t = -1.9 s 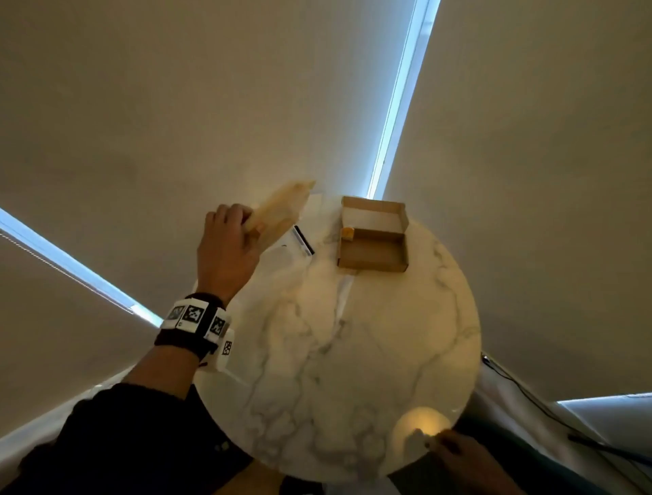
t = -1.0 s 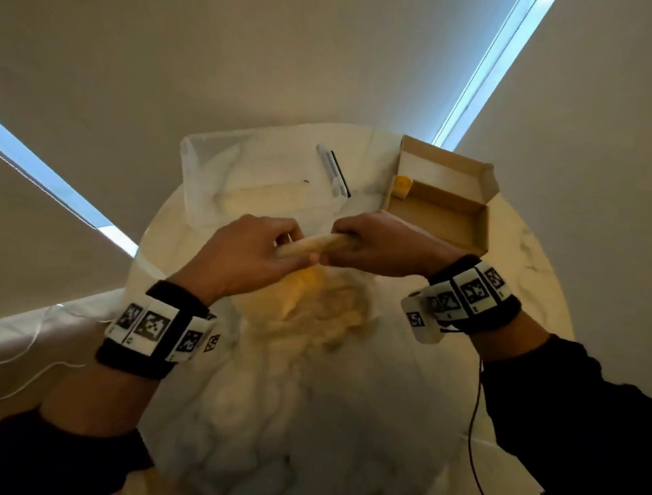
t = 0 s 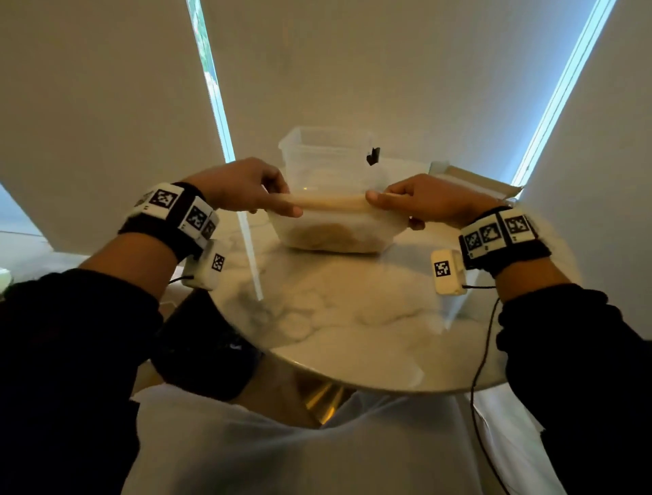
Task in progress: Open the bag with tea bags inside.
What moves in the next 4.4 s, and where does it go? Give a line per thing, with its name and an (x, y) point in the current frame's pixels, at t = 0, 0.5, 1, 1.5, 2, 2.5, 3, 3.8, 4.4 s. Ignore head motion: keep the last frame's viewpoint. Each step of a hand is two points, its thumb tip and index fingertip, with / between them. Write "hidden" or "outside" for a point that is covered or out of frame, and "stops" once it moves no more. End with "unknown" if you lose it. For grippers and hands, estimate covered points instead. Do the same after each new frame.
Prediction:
translucent zip bag: (333, 225) (327, 208) (327, 185) (337, 168) (321, 175) (314, 182) (320, 179) (316, 192) (315, 192)
left hand: (302, 211)/(287, 203) (288, 155)/(286, 175) (277, 125)/(271, 111) (285, 101)/(278, 77) (268, 105)/(248, 60) (282, 111)/(266, 67) (259, 112)/(254, 85) (290, 123)/(305, 119) (280, 116)/(308, 113)
right hand: (368, 194)/(382, 218) (388, 158)/(390, 153) (396, 131)/(393, 115) (420, 118)/(425, 86) (387, 79)/(398, 67) (279, 103)/(286, 100) (404, 123)/(409, 120) (358, 160)/(343, 170) (364, 130)/(336, 138)

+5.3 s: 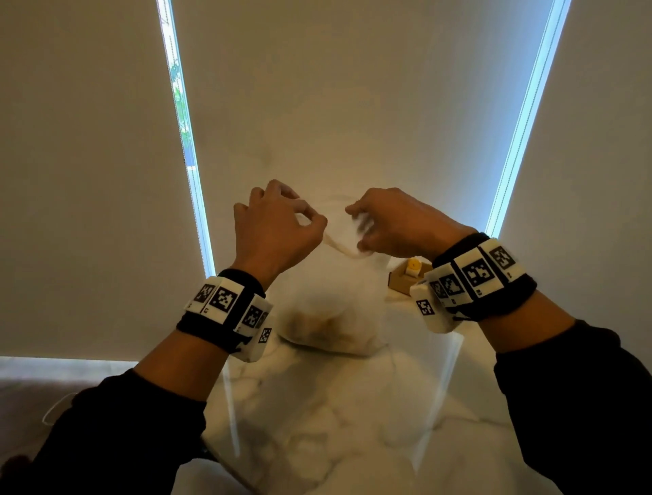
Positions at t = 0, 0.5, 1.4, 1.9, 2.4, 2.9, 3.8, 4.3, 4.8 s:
translucent zip bag: (331, 291) (330, 287) (327, 305) (328, 314) (325, 318) (328, 314) (333, 319) (313, 325) (317, 325)
left hand: (320, 214)/(314, 217) (292, 248)/(313, 216) (311, 263)/(317, 277) (322, 272)/(314, 292) (298, 265)/(312, 284) (284, 292)/(304, 292) (292, 296)/(304, 287) (307, 280)/(307, 290) (288, 300)/(301, 303)
right hand: (361, 247)/(347, 211) (372, 249)/(365, 210) (354, 263)/(355, 256) (367, 278)/(372, 275) (359, 296)/(340, 295) (365, 292)/(373, 288) (357, 309)/(359, 297) (346, 297)/(333, 304) (353, 309)/(337, 307)

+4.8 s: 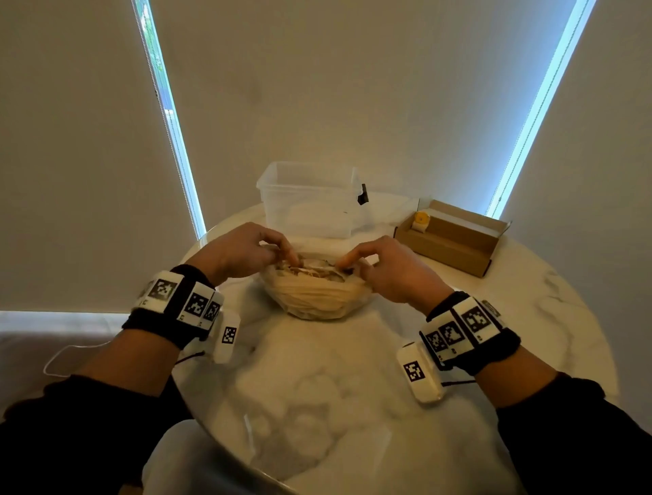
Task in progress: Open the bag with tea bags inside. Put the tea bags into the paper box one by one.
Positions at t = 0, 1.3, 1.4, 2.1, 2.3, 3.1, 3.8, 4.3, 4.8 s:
translucent zip bag: (316, 286) (313, 299) (313, 299) (315, 290) (315, 290) (296, 277) (348, 255) stops
brown paper box: (451, 238) (451, 238) (451, 238) (451, 238) (451, 238) (451, 238) (451, 238) (446, 235) (437, 238)
bunch of tea bags: hidden (321, 275) (319, 274) (358, 231) (386, 290) (386, 309) stops
bunch of tea bags: hidden hidden hidden hidden hidden (305, 275) (382, 279) (374, 289) (377, 289)
tea bag with yellow tag: hidden hidden hidden (354, 254) (384, 308) (391, 325) stops
tea bag with yellow tag: hidden hidden hidden (366, 239) (392, 293) (372, 297) hidden hidden hidden
left hand: (282, 258)/(297, 261) (319, 290)/(335, 274) (314, 289)/(334, 273) (368, 223)/(371, 208) (391, 289)/(406, 267) (306, 282)/(319, 269) (402, 245)/(399, 237) (385, 283)/(387, 272) (365, 211)/(360, 204)
right hand: (357, 268)/(339, 266) (346, 293)/(346, 256) (345, 293)/(346, 255) (408, 255)/(398, 224) (416, 246)/(402, 233) (334, 261)/(341, 254) (410, 210)/(409, 215) (429, 234)/(433, 224) (421, 230)/(419, 222)

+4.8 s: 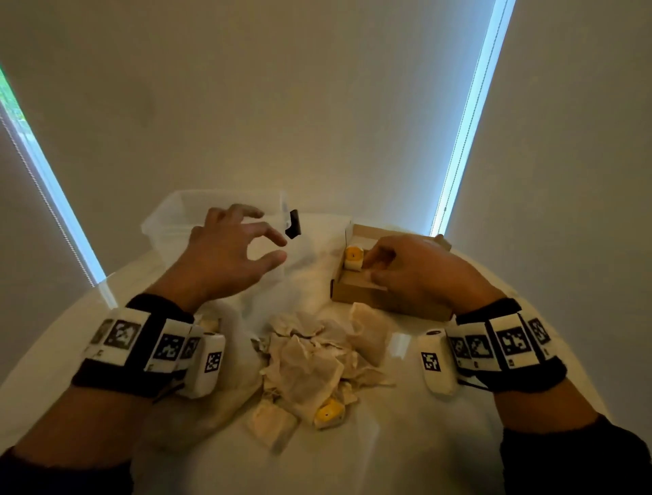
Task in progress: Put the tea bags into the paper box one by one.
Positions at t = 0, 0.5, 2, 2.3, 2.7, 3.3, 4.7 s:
brown paper box: (387, 274) (398, 287) stops
plain beige tea bag: (369, 330) (345, 301) (309, 271) (366, 254) (428, 260) (410, 287) (421, 288)
left hand: (291, 257)/(286, 245) (319, 258)/(309, 239) (288, 255)/(290, 252) (324, 268)/(316, 255) (393, 335)/(377, 276) (372, 331)/(366, 309) (367, 328)/(363, 302)
right hand: (366, 272)/(363, 261) (346, 296)/(347, 286) (332, 254)/(333, 257) (372, 240)/(375, 245) (429, 254)/(435, 252) (404, 272)/(410, 269) (424, 278)/(413, 277)

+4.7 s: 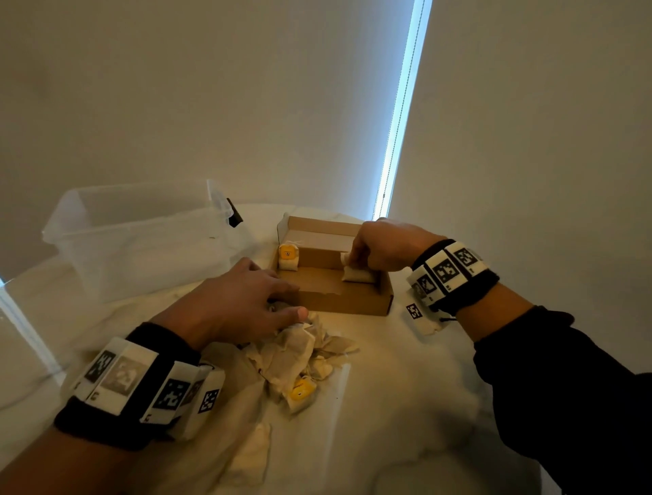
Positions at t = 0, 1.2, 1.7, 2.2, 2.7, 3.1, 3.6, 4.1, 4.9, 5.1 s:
translucent zip bag: (214, 429) (214, 429) (214, 429) (132, 394) (111, 347) stops
plain beige tea bag: hidden hidden hidden (289, 355) (280, 256) (231, 253) (237, 247) (267, 247) (328, 245) (323, 271)
left hand: (306, 311)/(303, 286) (307, 311)/(304, 285) (280, 264)/(270, 261) (147, 337)/(170, 306) (289, 254)/(278, 244) (233, 256)/(230, 244) (234, 255)/(217, 233) (239, 231)/(252, 224) (312, 291)/(310, 271) (309, 293)/(311, 274)
right hand: (361, 259)/(351, 259) (360, 267)/(349, 268) (299, 292)/(282, 283) (294, 345)/(288, 325) (276, 264)/(279, 260) (261, 231)/(271, 254) (260, 232)/(260, 240) (262, 227)/(270, 230) (323, 232)/(324, 227) (323, 261)/(321, 250)

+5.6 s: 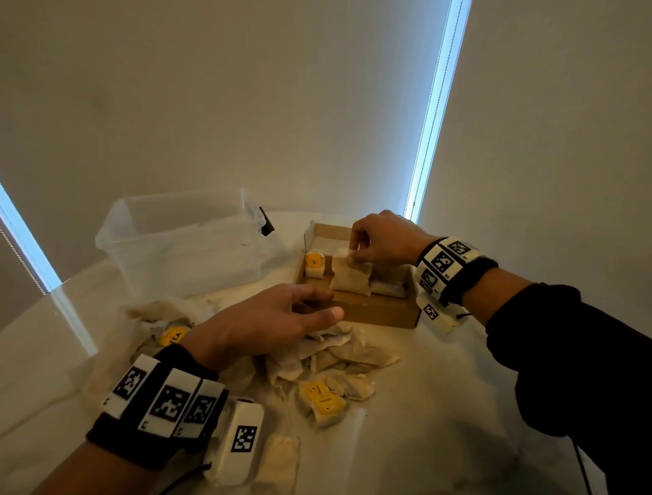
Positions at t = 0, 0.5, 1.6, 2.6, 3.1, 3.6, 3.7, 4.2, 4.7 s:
tea bag with yellow tag: (326, 405) (326, 405) (310, 290) (268, 263) (292, 232) (336, 251) (341, 252) (325, 274) (316, 281)
tea bag with yellow tag: (314, 393) (314, 393) (291, 263) (250, 273) (255, 280) hidden hidden hidden hidden
left hand: (340, 308)/(342, 292) (337, 307)/(343, 297) (278, 226)/(310, 261) (250, 256)/(262, 247) (253, 260)/(270, 246) (282, 288)/(311, 279) (286, 299)/(312, 285) (284, 314)/(317, 299) (278, 315)/(307, 294)
right hand: (348, 258)/(355, 247) (371, 260)/(346, 258) (304, 259)/(301, 247) (293, 242)/(280, 244) (313, 226)/(311, 212) (332, 234)/(334, 231) (331, 237)/(334, 234) (325, 265)/(321, 261) (315, 271)/(314, 266)

